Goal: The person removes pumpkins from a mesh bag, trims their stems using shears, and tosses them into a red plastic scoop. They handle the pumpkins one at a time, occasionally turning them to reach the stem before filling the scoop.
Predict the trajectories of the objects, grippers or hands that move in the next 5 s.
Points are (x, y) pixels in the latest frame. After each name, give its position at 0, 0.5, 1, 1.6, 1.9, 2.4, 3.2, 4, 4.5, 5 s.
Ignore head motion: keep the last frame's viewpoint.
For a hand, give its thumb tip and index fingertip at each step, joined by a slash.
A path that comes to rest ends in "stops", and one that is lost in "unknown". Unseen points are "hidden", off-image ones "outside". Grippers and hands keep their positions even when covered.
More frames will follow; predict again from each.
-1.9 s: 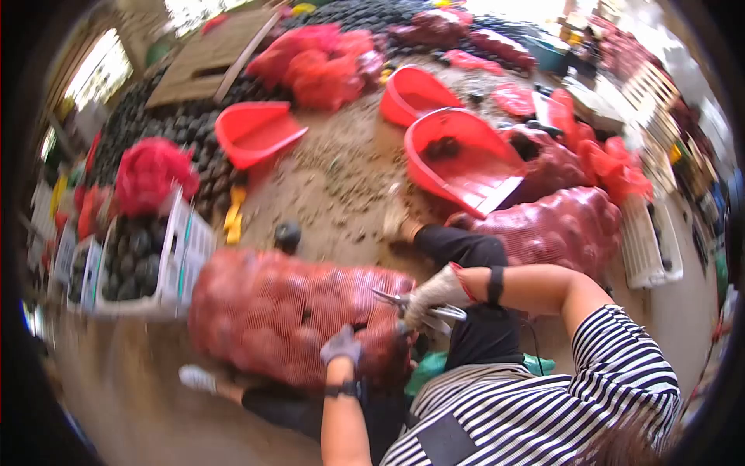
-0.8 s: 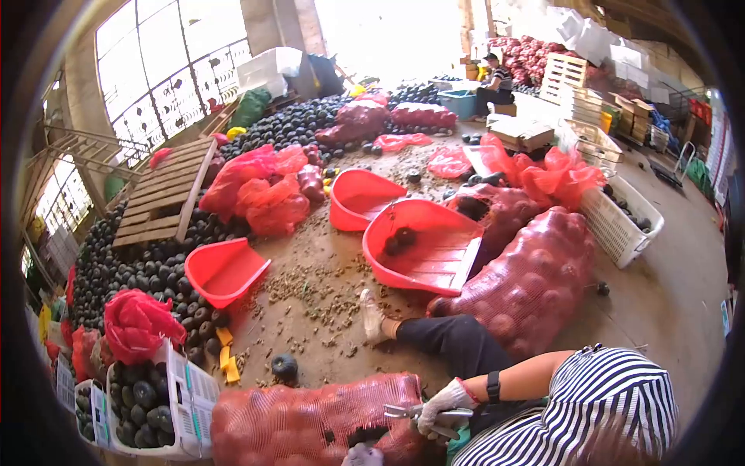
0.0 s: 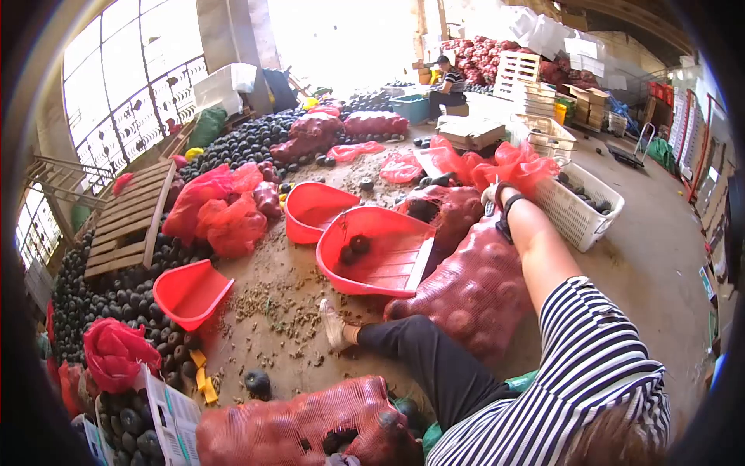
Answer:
metal pruning shears: (494, 196) (317, 308) (335, 436) (328, 428) (296, 449) (288, 446) (214, 453) outside (276, 442) (336, 416)
red mesh bag of pumpkins: (305, 431) (304, 446) (300, 453) (290, 452) (282, 452) (283, 454) outside outside (291, 458) (304, 453)
left hand: (349, 455)/(345, 457) (348, 457)/(344, 457) (352, 458)/(347, 458) (330, 465)/outside outside outside outside outside outside outside
right hand: (482, 203)/(482, 206) (315, 325)/(322, 324) (339, 445)/(346, 445) (333, 442)/(335, 441) (310, 461)/(313, 461) (304, 458)/(309, 457) (223, 465)/outside outside (300, 453)/(282, 439) (370, 437)/(362, 433)

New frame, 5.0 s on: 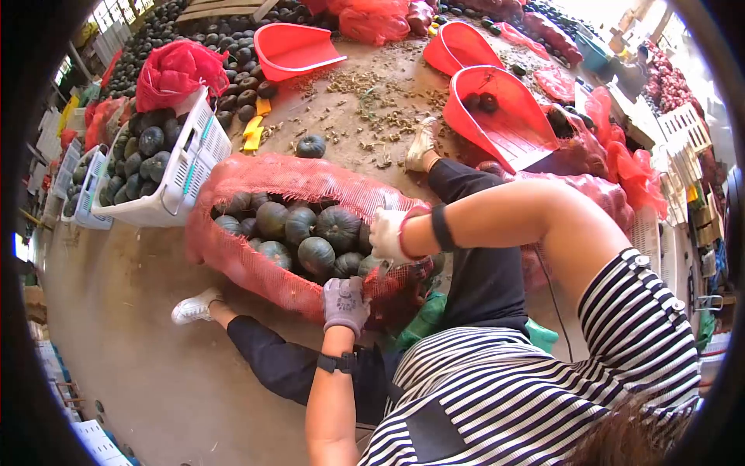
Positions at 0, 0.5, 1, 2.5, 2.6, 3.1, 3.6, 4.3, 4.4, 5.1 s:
metal pruning shears: (384, 216) (389, 288) (415, 302) hidden (491, 117) (490, 146) (517, 142) (515, 153) (541, 138) (499, 168)
red mesh bag of pumpkins: (309, 239) (318, 237) (314, 242) (322, 226) stops
red plastic scoop: (498, 116) (498, 116) (498, 116) hidden (511, 132) stops
dark green pumpkin: hidden hidden hidden hidden hidden (306, 288) (371, 232) (402, 213) (440, 161) (521, 133)
left hand: (368, 297)/(359, 290) (351, 327)/(345, 322) (326, 342)/(318, 335) unknown
right hand: (397, 259)/(392, 250) (405, 291)/(405, 278) (437, 317)/(428, 305) unknown

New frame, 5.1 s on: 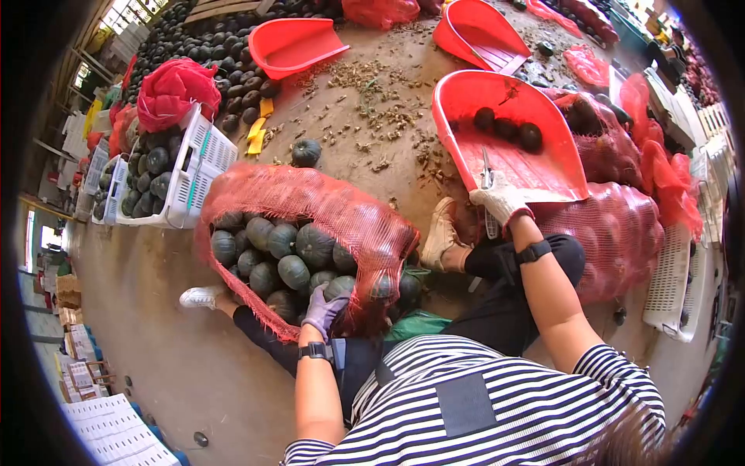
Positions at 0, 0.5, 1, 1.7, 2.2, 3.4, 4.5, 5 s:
metal pruning shears: (487, 186) (486, 189) (481, 191) (462, 188) (396, 275) (481, 189) (475, 189) (476, 192)
dark green pumpkin: (322, 284) (262, 328) (171, 87) hidden hidden hidden hidden hidden
dark green pumpkin: (342, 289) (342, 289) (342, 289) (285, 281) (363, 272) (496, 105) stops
dark green pumpkin: hidden hidden hidden hidden hidden (330, 284) (479, 126) (479, 126)
left hand: (346, 295)/(333, 284) (278, 323)/(254, 324) (161, 198)/(174, 185) (264, 288)/(292, 267) (333, 263)/(364, 253) (338, 288)/(320, 279) (364, 281)/(380, 287) (361, 295)/(355, 303)
right hand: (473, 197)/(490, 183) (472, 199)/(489, 182) (470, 205)/(486, 187) (458, 203)/(461, 185) (411, 289)/(411, 277) (477, 194)/(486, 186) (472, 199)/(480, 190) (471, 204)/(474, 196)

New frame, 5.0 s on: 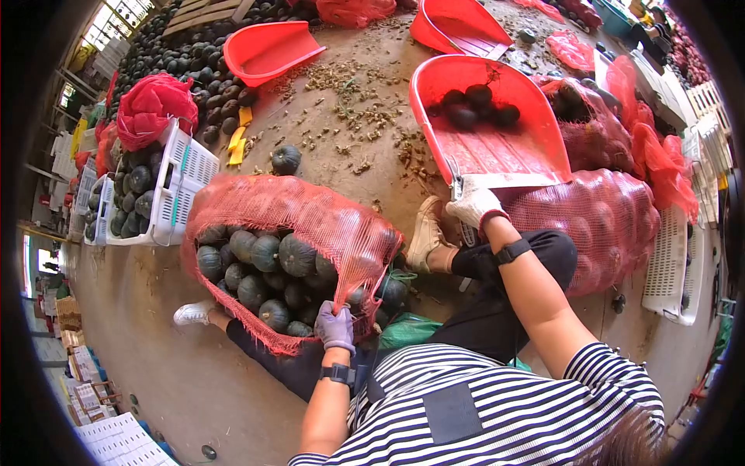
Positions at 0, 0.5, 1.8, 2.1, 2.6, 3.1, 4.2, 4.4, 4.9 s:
metal pruning shears: (458, 190) (456, 193) (369, 292) (376, 298) (391, 269) (281, 408) (450, 208) (507, 187) (486, 201)
dark green pumpkin: hidden hidden (345, 291) (347, 291) (234, 336) hidden hidden hidden hidden
dark green pumpkin: (267, 253) (267, 253) (267, 253) (267, 253) (267, 253) (234, 262) (336, 303) (418, 203) (493, 116)
left hand: (347, 303)/(342, 311) (367, 307)/(335, 296) (304, 284)/(345, 271) (311, 281)/(350, 272) (237, 342)/(235, 320) (188, 262)/(209, 249) (286, 311)/(322, 286) (361, 229)/(397, 209) (336, 261)/(309, 254)
right hand: (453, 203)/(457, 194) (451, 204)/(458, 195) (389, 300)/(378, 283) (390, 312)/(384, 296) (387, 295)/(389, 264) (304, 425)/(254, 404) (446, 231)/(437, 193) (493, 185)/(496, 167) (474, 183)/(481, 177)

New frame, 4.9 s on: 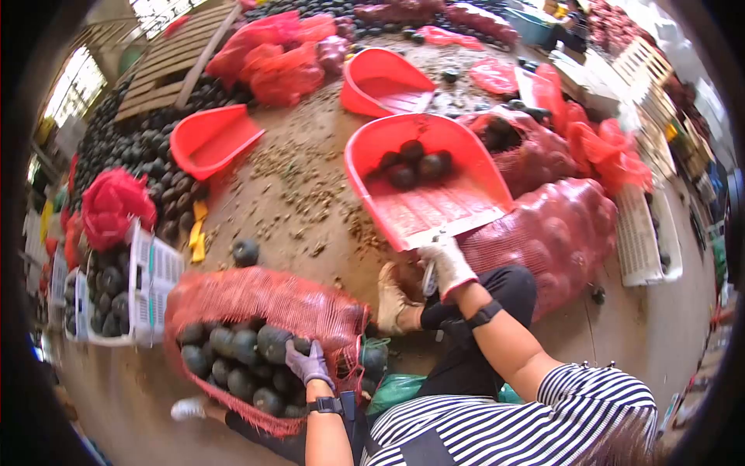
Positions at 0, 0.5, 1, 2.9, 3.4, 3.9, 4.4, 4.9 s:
metal pruning shears: (433, 262) (428, 266) (554, 234) (554, 257) (554, 257) (554, 257) (546, 253) (549, 248)
dark green pumpkin: (302, 348) (301, 347) (295, 373) (377, 408) (641, 190) hidden hidden hidden
left hand: (312, 343)/(286, 341) (313, 338)/(287, 340) (308, 377)/(283, 378) (378, 410)/(350, 362) (424, 296)/(414, 280) (284, 331)/(297, 331) (257, 382)/(262, 377) (297, 347)/(255, 335)
right hand: (420, 247)/(426, 238) (413, 263)/(418, 264) (545, 224)/(552, 220) (386, 423)/(347, 395) (592, 208)/(578, 207) (550, 215)/(560, 210) (538, 267)/(556, 245) (538, 257)/(557, 249)

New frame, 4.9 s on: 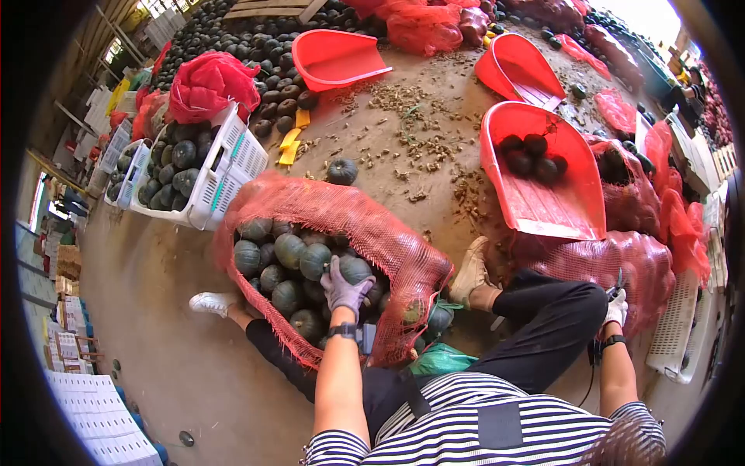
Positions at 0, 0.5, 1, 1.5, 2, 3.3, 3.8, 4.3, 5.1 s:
metal pruning shears: (616, 289) (617, 290) (625, 286) (438, 322) (427, 337) (499, 276) (505, 268) (624, 277) (647, 296)
dark green pumpkin: (353, 271) (195, 121) hidden hidden hidden hidden hidden hidden hidden
dark green pumpkin: (315, 261) (315, 261) (319, 281) (380, 331) (394, 331) hidden hidden hidden hidden
mottled green pumpkin: hidden (364, 290) (364, 290) (364, 290) (364, 290) (363, 286) (365, 294) (385, 314) (453, 333)
left hand: (371, 282)/(332, 254) (170, 224)/(182, 195) (314, 285)/(310, 277) (354, 328)/(367, 318) (376, 320)/(382, 314) (375, 276)/(342, 278) (378, 298)/(345, 277) (394, 319)/(362, 294) (417, 290)/(429, 276)
right hand: (606, 292)/(621, 294) (615, 291)/(622, 297) (613, 287)/(620, 281) (454, 332)/(452, 317) (437, 352)/(440, 341) (503, 275)/(498, 269) (509, 269)/(502, 264) (615, 273)/(627, 269) (475, 353)/(454, 318)

